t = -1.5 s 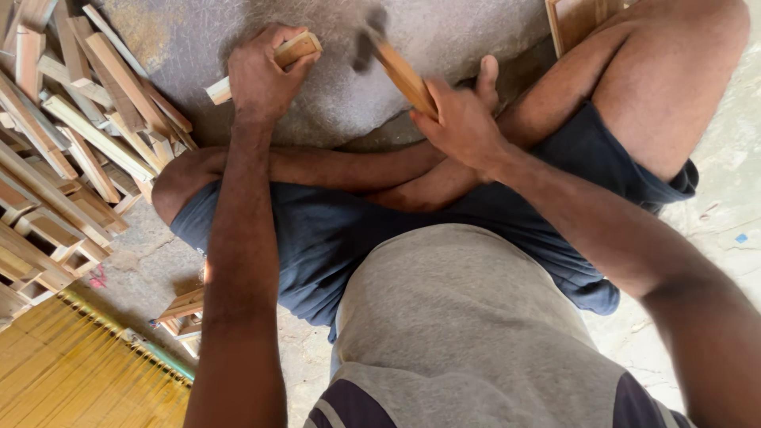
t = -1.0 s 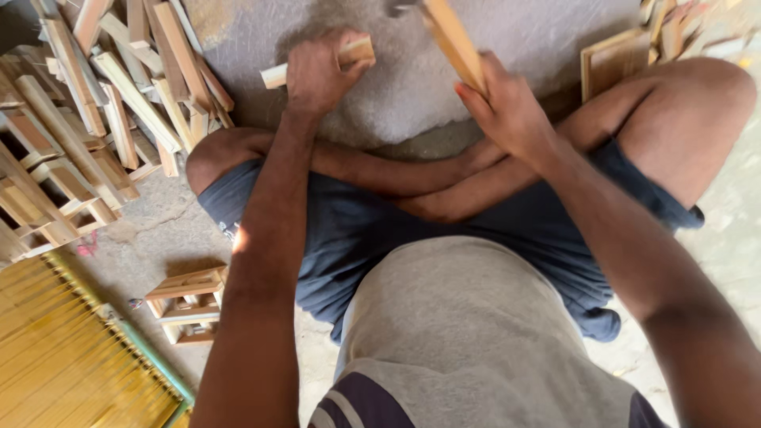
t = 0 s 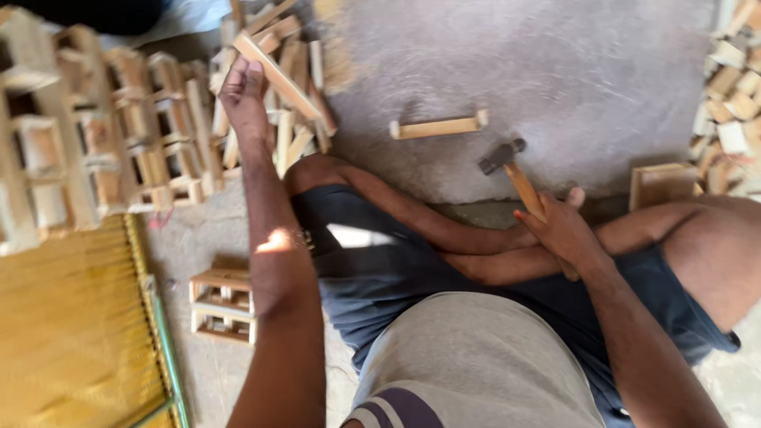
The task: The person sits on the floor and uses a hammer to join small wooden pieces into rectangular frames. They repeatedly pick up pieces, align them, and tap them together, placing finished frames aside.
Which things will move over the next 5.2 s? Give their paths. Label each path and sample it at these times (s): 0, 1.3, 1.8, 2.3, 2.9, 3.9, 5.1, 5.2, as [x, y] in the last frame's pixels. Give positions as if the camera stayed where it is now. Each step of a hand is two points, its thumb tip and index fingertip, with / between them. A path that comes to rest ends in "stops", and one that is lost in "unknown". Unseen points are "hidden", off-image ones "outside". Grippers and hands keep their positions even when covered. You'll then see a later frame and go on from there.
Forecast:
hammer with wooden handle: [527, 196] [541, 170] [539, 133] [538, 165] [518, 156] [429, 131] [509, 216] [513, 214]
small wooden frame: [439, 126] [430, 115] [433, 113] [428, 115] [421, 116] [455, 108] [209, 335] [213, 323]
tan wooden slat: [277, 76] [439, 111] [437, 110] [432, 111] [423, 116] [455, 107] hidden hidden
left hand: [258, 60]/[259, 49] [482, 120]/[481, 98] [474, 132]/[486, 73] [427, 112]/[410, 79] [464, 132]/[463, 108] [499, 123]/[486, 103] [211, 264]/[198, 251] [252, 194]/[241, 180]
right hand: [522, 216]/[540, 203] [528, 194]/[539, 179] [533, 177]/[544, 165] [520, 184]/[526, 194] [500, 178]/[504, 184] [444, 148]/[452, 122] [526, 224]/[537, 230] [523, 223]/[538, 216]

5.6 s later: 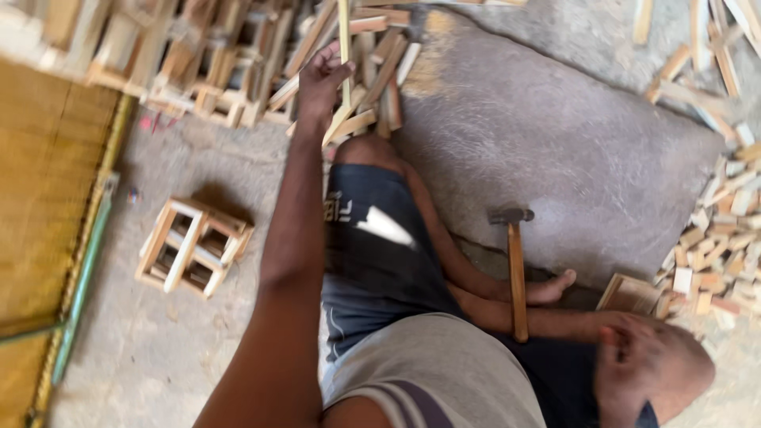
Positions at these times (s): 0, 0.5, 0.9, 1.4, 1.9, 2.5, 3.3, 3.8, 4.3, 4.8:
hammer with wooden handle: [516, 267] [516, 267] [516, 267] [516, 267] [516, 267] [516, 267] [540, 270] [609, 270] [532, 287] [532, 287]
pale yellow wooden slat: [345, 50] [454, 83] [444, 126] [450, 134] [474, 138] [479, 161] [483, 166] [473, 164] [484, 165] [488, 178]
small wooden block: hidden hidden hidden outside [545, 193] [517, 181] hidden hidden [479, 124] [480, 141]
left hand: [346, 60]/[341, 41] [467, 74]/[478, 86] [452, 119]/[457, 125] [456, 112]/[462, 116] [461, 97]/[487, 105] [515, 185]/[526, 164] [518, 188]/[523, 171] [504, 187]/[508, 170] [477, 127]/[463, 118] [491, 149]/[486, 129]
right hand: [605, 320]/[617, 316] outside [712, 255]/[742, 243] [740, 230]/[746, 234] [542, 196]/[547, 180] [513, 191]/[522, 170] [518, 262]/[537, 246] [546, 269]/[566, 257] [578, 299]/[587, 289] [757, 285]/[757, 278]

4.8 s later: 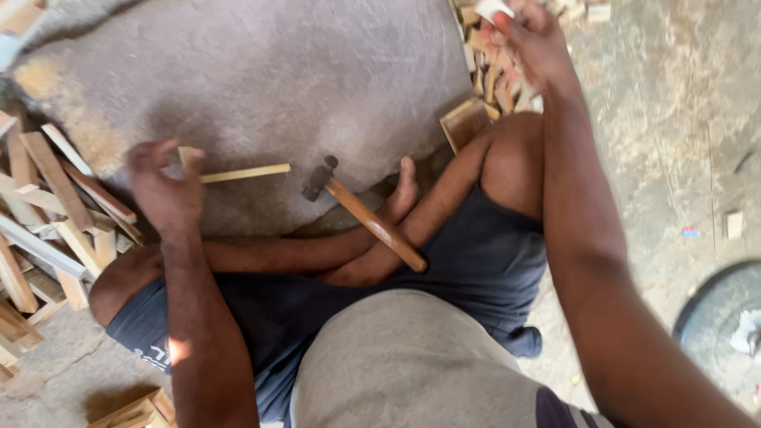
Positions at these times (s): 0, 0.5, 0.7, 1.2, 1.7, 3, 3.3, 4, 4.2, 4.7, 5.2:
hammer with wooden handle: [363, 216] [363, 216] [363, 216] [363, 216] [363, 216] [341, 195] [341, 191] [334, 213] [334, 213] [369, 174] [371, 170]
pale yellow wooden slat: [241, 174] [176, 146] [174, 167] [213, 168] [213, 169] [231, 156] stops
small wooden block: [190, 160] [221, 176] [223, 182] hidden hidden [182, 179] [182, 179] [182, 179] [182, 179] hidden hidden
small wooden block: [493, 10] [313, 127] [255, 152] [261, 148] hidden [268, 135] [268, 135] [268, 135] [268, 135] hidden hidden
brown wooden slat: hidden hidden hidden hidden hidden hidden [19, 151] [310, 168] [311, 198] [233, 150] [232, 151]
left hand: [208, 154]/[183, 146] [154, 134]/[154, 108] [114, 140]/[111, 117] [262, 159]/[249, 136] [261, 157]/[246, 141] [166, 172]/[163, 168] [59, 179]/[26, 175] [250, 174]/[222, 151] [336, 205]/[328, 170] [281, 144]/[268, 120] [279, 141]/[267, 119]
right hand: [504, 23]/[503, 13] [330, 137]/[329, 115] [271, 161]/[258, 139] [271, 155]/[256, 138] [279, 165]/[266, 132] [361, 209]/[372, 208] [361, 200]/[374, 201] [348, 179]/[343, 164] [349, 189]/[339, 177] [354, 179]/[352, 155] [355, 187]/[362, 157]

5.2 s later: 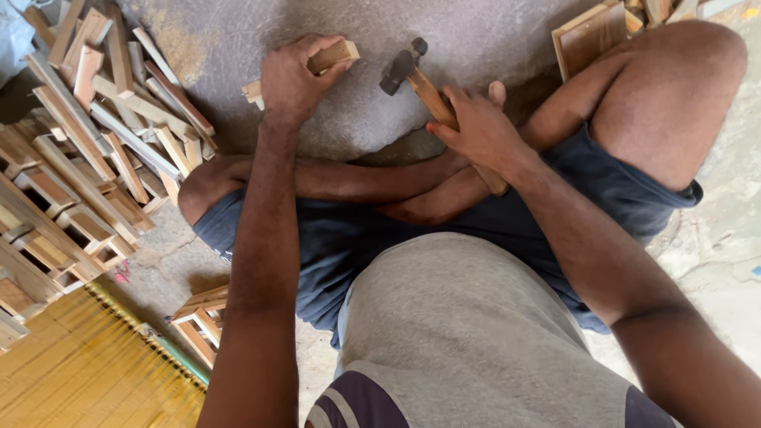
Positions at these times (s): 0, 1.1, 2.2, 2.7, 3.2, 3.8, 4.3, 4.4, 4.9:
hammer with wooden handle: [440, 113] [429, 90] [343, 200] stops
pale yellow wooden slat: [303, 78] [307, 54] [379, 86] [377, 58] [317, 34] [366, 47] outside outside [341, 30]
small wooden block: hidden hidden [331, 105] [313, 27] outside outside outside outside outside
small wooden block: hidden hidden [426, 26] [453, 12] hidden hidden hidden hidden hidden
brown wooden slat: [301, 73] [310, 69] [259, 105] [296, 116] [330, 126] [346, 159] [314, 81] [283, 60] [318, 53]
left hand: [350, 63]/[338, 35] [255, 28]/outside [320, 61]/[291, 34] [370, 74]/[368, 60] [312, 41]/[328, 63] [338, 72]/[349, 72] [299, 69]/[330, 65] [275, 54]/[303, 42] [318, 49]/[331, 47]
right hand: [430, 126]/[444, 90] [466, 113]/[475, 108] [384, 32]/[386, 44] [426, 8]/[421, 10] outside [383, 89]/[382, 76] [395, 36]/[395, 13] [374, 33]/[377, 10] [373, 71]/[374, 23]

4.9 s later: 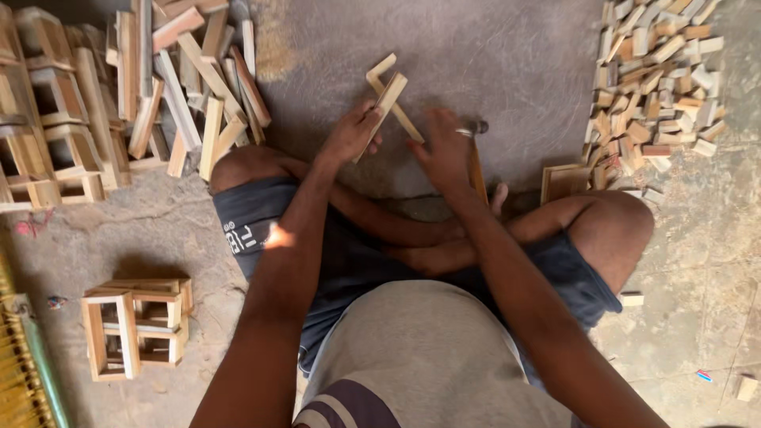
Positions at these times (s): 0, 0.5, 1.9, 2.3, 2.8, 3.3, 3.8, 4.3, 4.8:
hammer with wooden handle: [477, 172] [458, 146] [431, 202] [431, 202] [431, 202] [442, 155] [437, 145] [385, 121] [429, 168]
pale yellow wooden slat: [396, 109] [393, 111] [409, 98] [469, 97] [410, 155] [319, 86] [336, 111] [337, 115] [350, 91]
small wooden block: [383, 65] [379, 69] [382, 62] [453, 54] hidden hidden hidden hidden hidden
brown wooden slat: [379, 115] [381, 122] [356, 109] [347, 116] [342, 119] stops
left hand: [379, 113]/[382, 117] [383, 118]/[382, 140] [367, 109]/[349, 94] [361, 116]/[338, 94] [389, 163]/[378, 126] [345, 103]/[331, 92] [360, 109]/[350, 98] [360, 113]/[351, 101] [316, 70]/[331, 73]
right hand: [414, 147]/[432, 116] [459, 176]/[469, 166] [428, 115]/[433, 110] [489, 135]/[487, 132] [443, 172]/[441, 157] [434, 170]/[451, 148] [437, 163]/[445, 163] [410, 142]/[417, 125] [433, 173]/[443, 178]

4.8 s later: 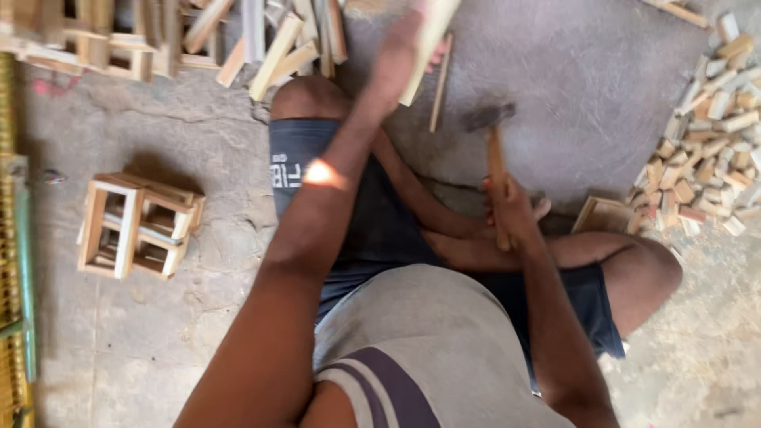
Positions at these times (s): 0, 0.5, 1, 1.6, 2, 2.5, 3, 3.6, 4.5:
hammer with wooden handle: [496, 166] [528, 172] [568, 180] [568, 180] [568, 180] [568, 180] [568, 180] [568, 180] [600, 171]
pale yellow wooden slat: [428, 50] [399, 61] [410, 2] outside outside [429, 14] [471, 45] [454, 68] [457, 66]
small wooden block: hidden [419, 94] [428, 77] [425, 66] [445, 42] [439, 61] hidden hidden hidden
brown wooden slat: [441, 83] [451, 54] [681, 66] stops
small wooden block: hidden hidden hidden [701, 99] [603, 125] [550, 115] [521, 91] [479, 89] hidden
left hand: [415, 14]/[427, 25] outside outside outside outside outside [512, 48]/[524, 11] [485, 97]/[498, 72] [484, 93]/[490, 72]
right hand: [483, 169]/[488, 177] [449, 87]/[462, 80] [673, 99]/[680, 100] [723, 105]/[720, 94] [605, 123]/[609, 115] [563, 124]/[568, 107] [511, 106]/[527, 81] [478, 93]/[486, 76] [508, 134]/[532, 116]

